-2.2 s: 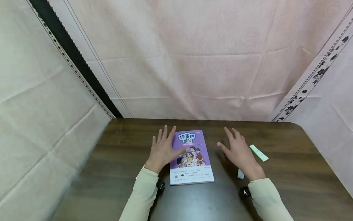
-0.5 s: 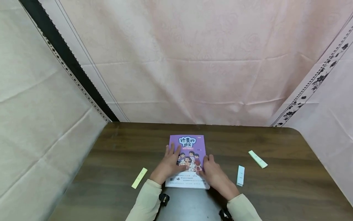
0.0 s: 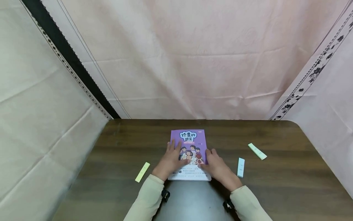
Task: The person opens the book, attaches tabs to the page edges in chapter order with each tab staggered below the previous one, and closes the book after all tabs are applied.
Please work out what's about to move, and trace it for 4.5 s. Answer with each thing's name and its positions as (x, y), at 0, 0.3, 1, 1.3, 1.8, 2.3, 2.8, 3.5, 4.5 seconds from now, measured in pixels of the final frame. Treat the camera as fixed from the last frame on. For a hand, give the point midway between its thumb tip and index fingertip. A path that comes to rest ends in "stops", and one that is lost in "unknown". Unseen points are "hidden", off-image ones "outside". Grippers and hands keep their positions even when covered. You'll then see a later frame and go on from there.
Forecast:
green sticky tabs: (257, 151) (257, 151) (257, 151) (257, 152) (256, 151) (239, 147) (228, 141) (223, 140) (223, 140)
left hand: (184, 152) (186, 160) stops
right hand: (202, 158) (204, 156) (240, 145) (250, 148) (252, 152) (236, 149) (223, 142) (219, 138) (241, 163)

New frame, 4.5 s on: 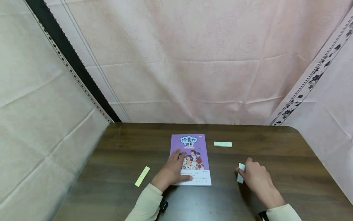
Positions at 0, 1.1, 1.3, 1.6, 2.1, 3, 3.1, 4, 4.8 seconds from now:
blue sticky tabs: (241, 173) (237, 168) (233, 164) (230, 162) (225, 156) (224, 155) (224, 155) hidden (227, 156)
right hand: (241, 168) (236, 169) (233, 166) (228, 164) (222, 158) (222, 155) (220, 153) (196, 142) (197, 142)

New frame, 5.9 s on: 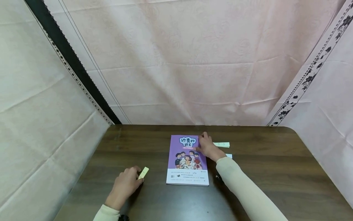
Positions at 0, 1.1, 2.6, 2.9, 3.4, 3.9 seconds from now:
yellow sticky tabs: (142, 176) (171, 197) (203, 194) stops
left hand: (141, 177) (168, 201) (201, 194) (193, 174) (181, 163) (181, 165)

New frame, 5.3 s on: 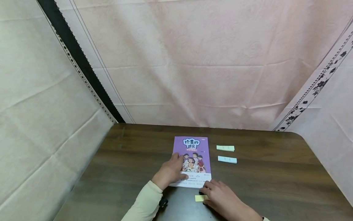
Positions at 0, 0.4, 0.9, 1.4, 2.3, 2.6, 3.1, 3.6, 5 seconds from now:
yellow sticky tabs: (205, 198) (205, 199) (209, 200) (222, 195) (228, 173) (228, 170) stops
right hand: (201, 198) (200, 201) (204, 202) (218, 198) (225, 174) (225, 171) (224, 169) (224, 170) (202, 176)

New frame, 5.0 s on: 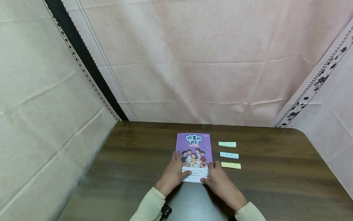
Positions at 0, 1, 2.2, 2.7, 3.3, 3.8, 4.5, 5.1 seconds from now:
purple illustrated book: (194, 157) (195, 157) (196, 157) (196, 157) (196, 159) (195, 161) (180, 161) (179, 161)
left hand: (183, 162) (186, 162) (191, 172) (193, 170) (196, 176) (186, 151) (158, 152) (148, 157)
right hand: (205, 171) (207, 170) (206, 141) (205, 136) (206, 150) (194, 154) (199, 165) (198, 166)

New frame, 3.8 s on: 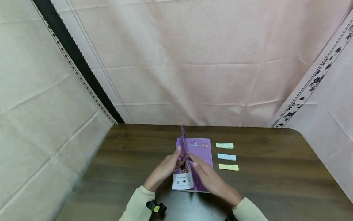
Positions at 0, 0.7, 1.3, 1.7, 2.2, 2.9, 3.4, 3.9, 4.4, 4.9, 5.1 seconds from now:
purple illustrated book: (191, 164) (177, 163) stops
left hand: (183, 154) (155, 155) (145, 160) (171, 167) (183, 166) (184, 167) (184, 167) (184, 167) (184, 167) (188, 166) (185, 155)
right hand: (190, 157) (196, 167) (196, 169) (196, 169) (196, 168) (199, 146) (198, 147) (198, 141) (200, 147) (197, 153) (191, 156)

